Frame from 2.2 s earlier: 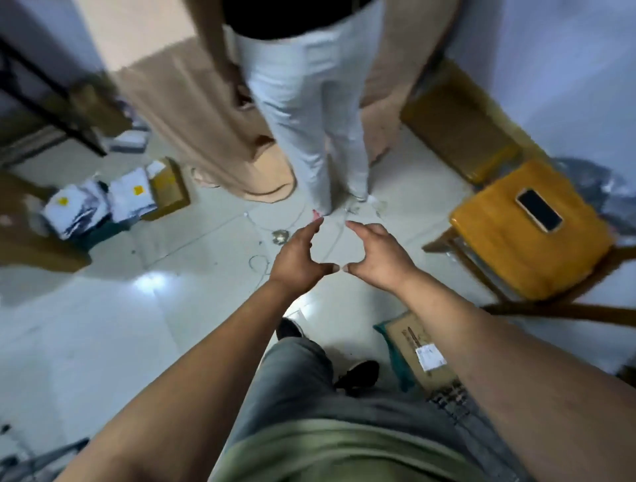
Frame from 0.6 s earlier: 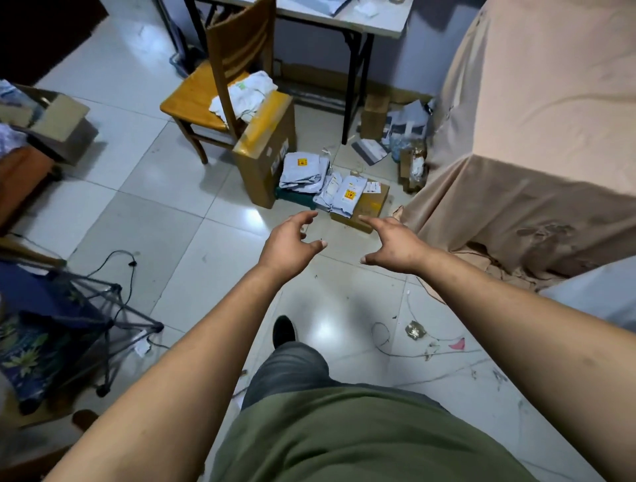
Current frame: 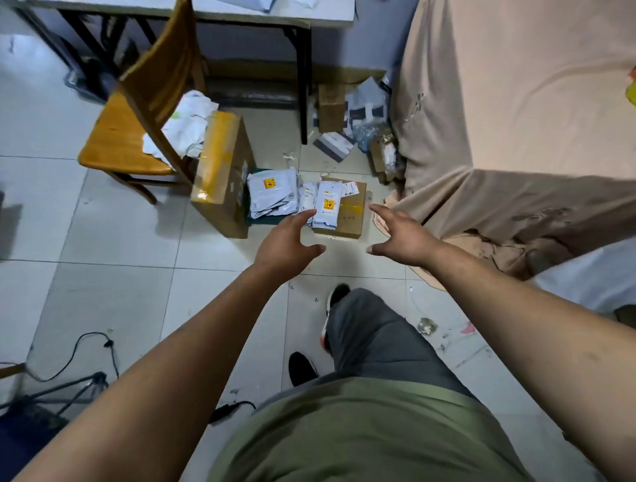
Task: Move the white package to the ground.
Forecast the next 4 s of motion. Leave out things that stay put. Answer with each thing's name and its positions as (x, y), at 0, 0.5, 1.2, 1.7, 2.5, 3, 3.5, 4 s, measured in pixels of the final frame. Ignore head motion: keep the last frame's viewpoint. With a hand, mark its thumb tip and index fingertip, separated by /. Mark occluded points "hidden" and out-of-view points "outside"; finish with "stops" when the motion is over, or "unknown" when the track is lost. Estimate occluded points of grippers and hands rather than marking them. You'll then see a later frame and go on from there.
small white package with yellow sticker: (328, 205) (328, 205) (327, 199) (328, 187) (330, 74) (392, 87) (498, 320) outside
left hand: (327, 246)/(313, 207) (313, 193)/(295, 180) (340, 219)/(318, 199) (313, 206)/(318, 176) (302, 94)/(328, 49) (345, 80)/(397, 69) (458, 268)/(522, 315) outside
right hand: (367, 252)/(372, 204) (348, 183)/(335, 156) (337, 202)/(323, 186) (341, 195)/(329, 174) (344, 105)/(349, 52) (377, 133)/(430, 84) (432, 358)/(554, 370) outside

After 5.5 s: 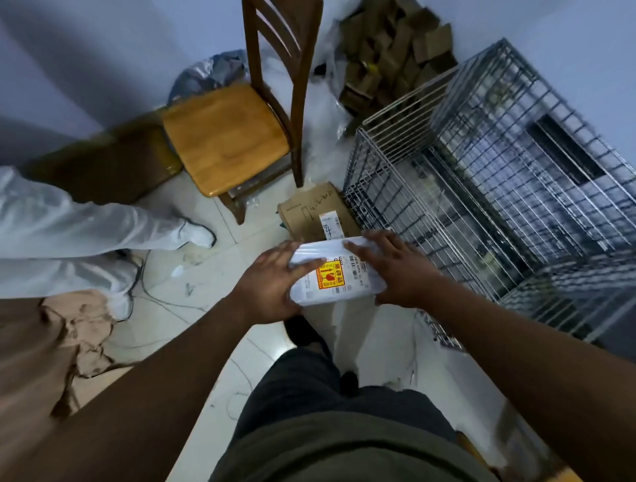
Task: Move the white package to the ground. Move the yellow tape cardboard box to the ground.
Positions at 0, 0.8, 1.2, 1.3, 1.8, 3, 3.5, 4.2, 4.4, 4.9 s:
small white package with yellow sticker: (335, 271) (316, 214) (330, 249) (336, 262) (348, 287) (317, 284) hidden hidden hidden hidden
left hand: (306, 309)/(318, 256) (302, 238)/(303, 208) (317, 272)/(317, 242) (321, 282)/(322, 254) (334, 303)/(336, 278) (222, 266)/(192, 234) outside outside outside outside
right hand: (370, 300)/(349, 235) (340, 224)/(321, 198) (354, 258)/(335, 232) (359, 269)/(341, 244) (369, 292)/(351, 272) (241, 260)/(203, 217) (97, 451)/(25, 460) outside outside outside

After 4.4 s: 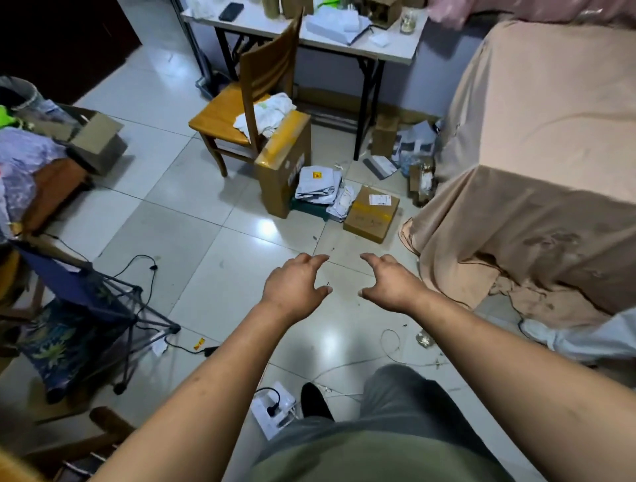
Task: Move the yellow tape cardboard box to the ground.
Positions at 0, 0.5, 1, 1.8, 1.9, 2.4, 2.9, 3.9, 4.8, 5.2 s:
small cardboard box with yellow tape: (372, 214) (372, 214) (372, 214) (373, 211) (372, 215) (376, 204) (383, 138) (485, 149) (431, 403) outside
left hand: (332, 278)/(327, 246) (346, 189)/(339, 159) (367, 147)/(363, 123) (364, 212)/(358, 198) (364, 216)/(359, 200) (370, 206)/(364, 185) (373, 137)/(370, 112) (456, 129)/(511, 97) (428, 362)/(518, 399) outside
right hand: (358, 289)/(362, 250) (370, 205)/(377, 171) (392, 154)/(400, 127) (378, 214)/(388, 199) (376, 218)/(388, 204) (376, 206)/(393, 193) (383, 138)/(406, 123) (458, 152)/(534, 162) (399, 387)/outside outside

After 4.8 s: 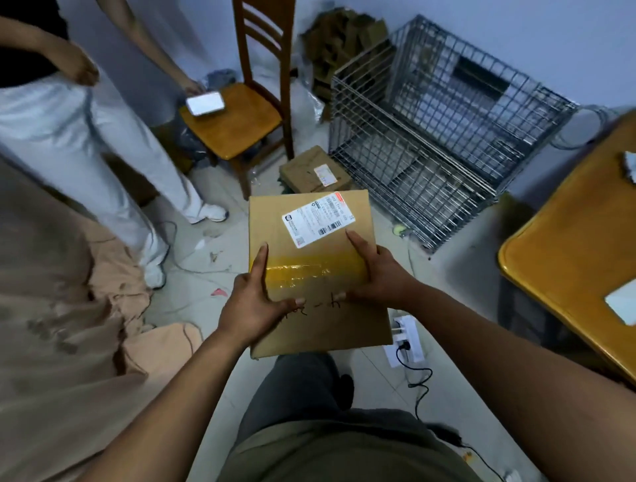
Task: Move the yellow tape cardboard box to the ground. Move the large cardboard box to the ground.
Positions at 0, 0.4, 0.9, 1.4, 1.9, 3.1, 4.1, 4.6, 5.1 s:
small cardboard box with yellow tape: (317, 272) (345, 215) (327, 138) (319, 138) (314, 164) (321, 94) hidden hidden hidden
left hand: (306, 297)/(265, 239) (334, 223)/(301, 180) (317, 147)/(286, 121) (319, 146)/(293, 138) (313, 171)/(292, 165) (250, 147)/(222, 158) outside outside outside
right hand: (341, 294)/(355, 228) (364, 228)/(378, 174) (346, 143)/(346, 102) (330, 138)/(328, 114) (322, 163)/(320, 143) (257, 145)/(222, 148) (257, 478)/outside outside outside

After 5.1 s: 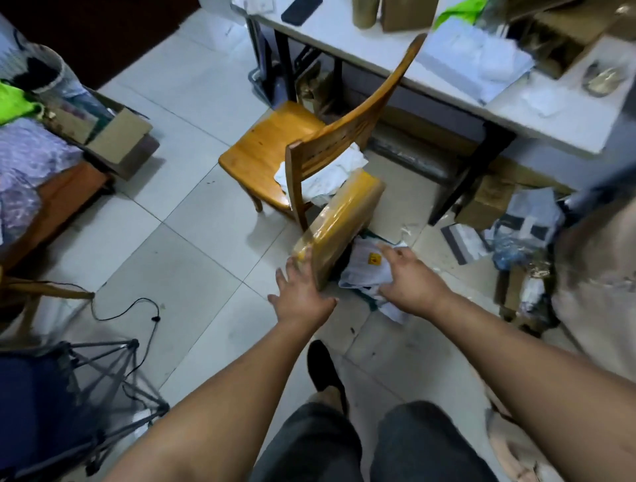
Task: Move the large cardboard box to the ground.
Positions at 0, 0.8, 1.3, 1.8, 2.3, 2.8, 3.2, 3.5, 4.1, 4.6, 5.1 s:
large cardboard box with crossed yellow tape: (340, 227) (336, 215) (317, 230) (269, 279) (301, 303) (390, 309) (460, 310) (503, 342) outside outside hidden
left hand: (339, 297)/(307, 245) (338, 259)/(314, 222) (305, 275)/(278, 238) (231, 337)/(198, 293) (228, 379)/(233, 350) (319, 301)/(306, 266) (391, 309)/(386, 231) (419, 315)/(459, 226) outside outside outside
right hand: (380, 288)/(379, 243) (376, 234)/(363, 209) (366, 242)/(354, 213) (339, 315)/(339, 279) (355, 323)/(391, 293) (452, 350)/(497, 321) (543, 384)/(608, 340) (577, 476)/outside outside unknown

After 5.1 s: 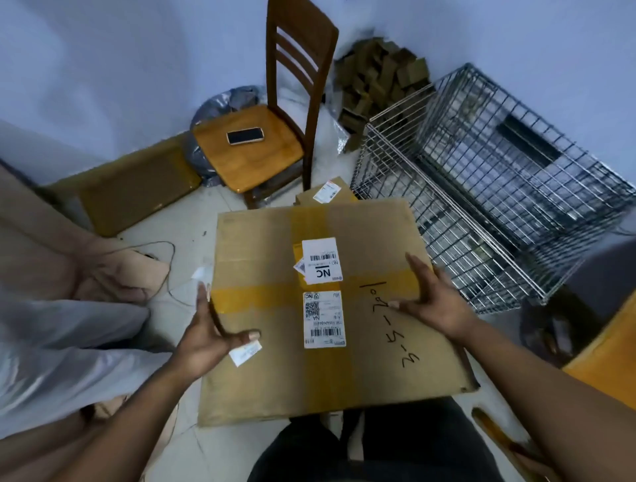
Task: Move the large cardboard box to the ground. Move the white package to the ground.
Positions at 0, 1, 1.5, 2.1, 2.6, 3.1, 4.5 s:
large cardboard box with crossed yellow tape: (326, 303) (258, 188) (251, 204) (286, 206) (279, 198) (284, 205) hidden
left hand: (254, 328)/(208, 282) (207, 234)/(199, 229) (276, 220)/(246, 210) (313, 230)/(293, 223) (295, 236)/(278, 231) (251, 297)/(230, 302) outside
right hand: (389, 299)/(408, 247) (294, 199)/(293, 177) (264, 204)/(267, 206) (280, 212)/(294, 199) (271, 220)/(270, 207) (235, 290)/(214, 291) outside

